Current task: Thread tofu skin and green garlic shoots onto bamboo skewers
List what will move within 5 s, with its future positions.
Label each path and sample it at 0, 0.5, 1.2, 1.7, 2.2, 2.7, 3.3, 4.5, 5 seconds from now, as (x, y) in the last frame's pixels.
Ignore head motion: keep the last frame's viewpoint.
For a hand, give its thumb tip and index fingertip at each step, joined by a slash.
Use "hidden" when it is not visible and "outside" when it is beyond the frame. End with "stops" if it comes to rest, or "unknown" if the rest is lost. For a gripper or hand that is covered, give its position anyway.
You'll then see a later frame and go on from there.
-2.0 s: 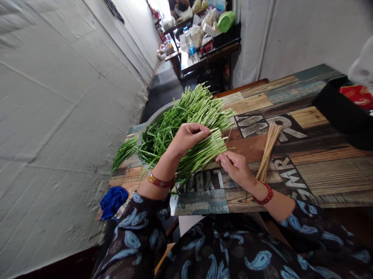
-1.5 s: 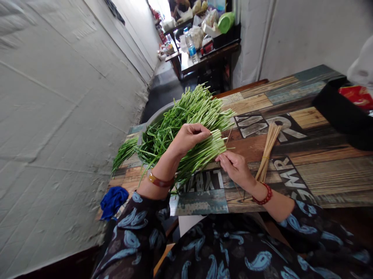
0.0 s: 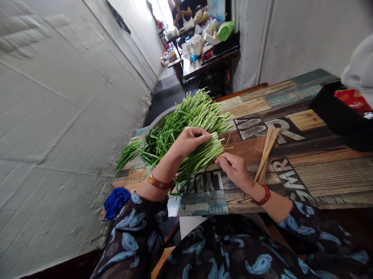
skewer of green garlic shoots: (199, 157) (199, 161) (199, 158) (190, 152) (158, 145) (147, 132) (129, 113) (101, 89) hidden
left hand: (214, 137)/(210, 142) (215, 140)/(211, 144) (214, 143)/(213, 143) (210, 145)/(208, 138) (163, 126)/(165, 120) (123, 120)/(136, 104) (130, 142)/(142, 130) unknown
right hand: (218, 157)/(216, 165) (217, 163)/(215, 170) (219, 158)/(216, 166) (219, 155)/(213, 156) (189, 128)/(189, 130) (164, 94)/(171, 99) (119, 35)/(138, 51) unknown

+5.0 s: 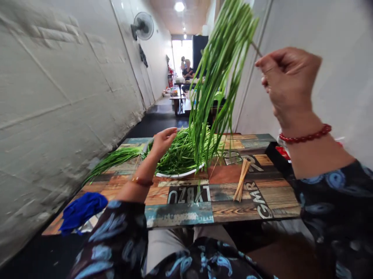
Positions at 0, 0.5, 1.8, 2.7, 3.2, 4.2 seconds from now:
skewer of green garlic shoots: (220, 66) (172, 46) (183, 157) (173, 159) (169, 163) (185, 158)
left hand: (179, 135)/(179, 131) (174, 155)/(168, 138) unknown
right hand: (258, 55)/(257, 65) (214, 42)/(217, 58) (206, 169)/(204, 167) (207, 166)/(203, 167) (209, 167)/(207, 170) (205, 154)/(202, 156)

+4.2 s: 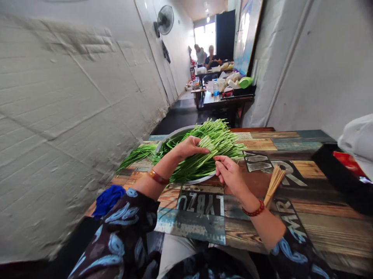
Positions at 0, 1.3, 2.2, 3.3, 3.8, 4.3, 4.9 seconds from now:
skewer of green garlic shoots: (191, 164) (199, 163) (198, 163) (198, 164) (196, 163) (201, 166) (201, 169)
left hand: (213, 153)/(209, 152) (218, 153)/(214, 153) (216, 152)/(211, 155) (215, 150)/(208, 155) (214, 146)/(204, 153) (211, 150)/(207, 154) (200, 152)/(201, 154)
right hand: (216, 160)/(214, 161) (217, 154)/(217, 156) (222, 165)/(219, 169) (221, 166)/(219, 171) (221, 166)/(219, 171) (219, 171)/(220, 172) (222, 184)/(228, 179)

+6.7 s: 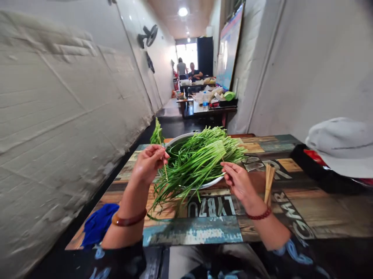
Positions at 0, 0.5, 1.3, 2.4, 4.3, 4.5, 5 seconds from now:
skewer of green garlic shoots: (199, 160) (205, 159) (217, 159) (212, 160) (204, 168) (209, 166) (220, 174)
skewer of green garlic shoots: (157, 135) (193, 155) (204, 156) (204, 155) (143, 165) (158, 164) (158, 164)
left hand: (171, 151)/(167, 151) (226, 174)/(222, 175) (242, 178)/(234, 180) (235, 179)/(231, 185) (160, 160)/(158, 160) (161, 158)/(158, 156) (239, 164)/(233, 166)
right hand: (224, 166)/(222, 164) (227, 168)/(225, 166) (235, 171)/(230, 170) (231, 174)/(225, 175) (229, 177)/(227, 175) (232, 178)/(228, 176) (241, 186)/(234, 185)

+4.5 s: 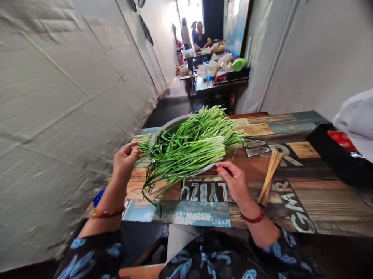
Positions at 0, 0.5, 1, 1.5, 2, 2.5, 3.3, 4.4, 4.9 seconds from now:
skewer of green garlic shoots: (194, 156) (203, 166) (204, 178) (200, 178) (199, 173) (199, 160) (210, 161) (214, 155) (215, 156)
left hand: (142, 148)/(141, 145) (224, 155)/(218, 156) (228, 175)/(221, 176) (207, 159)/(209, 163) (205, 155)/(205, 155) (206, 141)/(208, 142) (225, 139)/(224, 139) (224, 136)/(222, 139) (224, 139)/(223, 141)
right hand: (218, 168)/(216, 166) (226, 178)/(221, 176) (224, 192)/(222, 199) (221, 189)/(222, 199) (221, 178)/(221, 186) (221, 165)/(219, 170) (229, 166)/(229, 173) (236, 159)/(232, 164) (235, 160)/(230, 164)

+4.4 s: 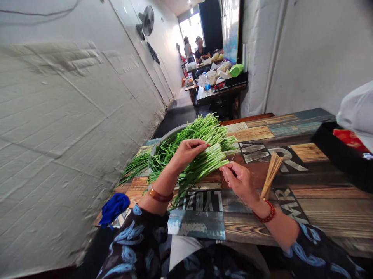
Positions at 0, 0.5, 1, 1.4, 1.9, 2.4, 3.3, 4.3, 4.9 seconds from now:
left hand: (208, 146)/(209, 148) (208, 149)/(209, 150) (209, 149)/(210, 151) (211, 148)/(208, 153) (210, 149)/(207, 151) (210, 149)/(207, 151) (210, 149)/(207, 152) (210, 157)/(205, 158) (212, 155)/(209, 159)

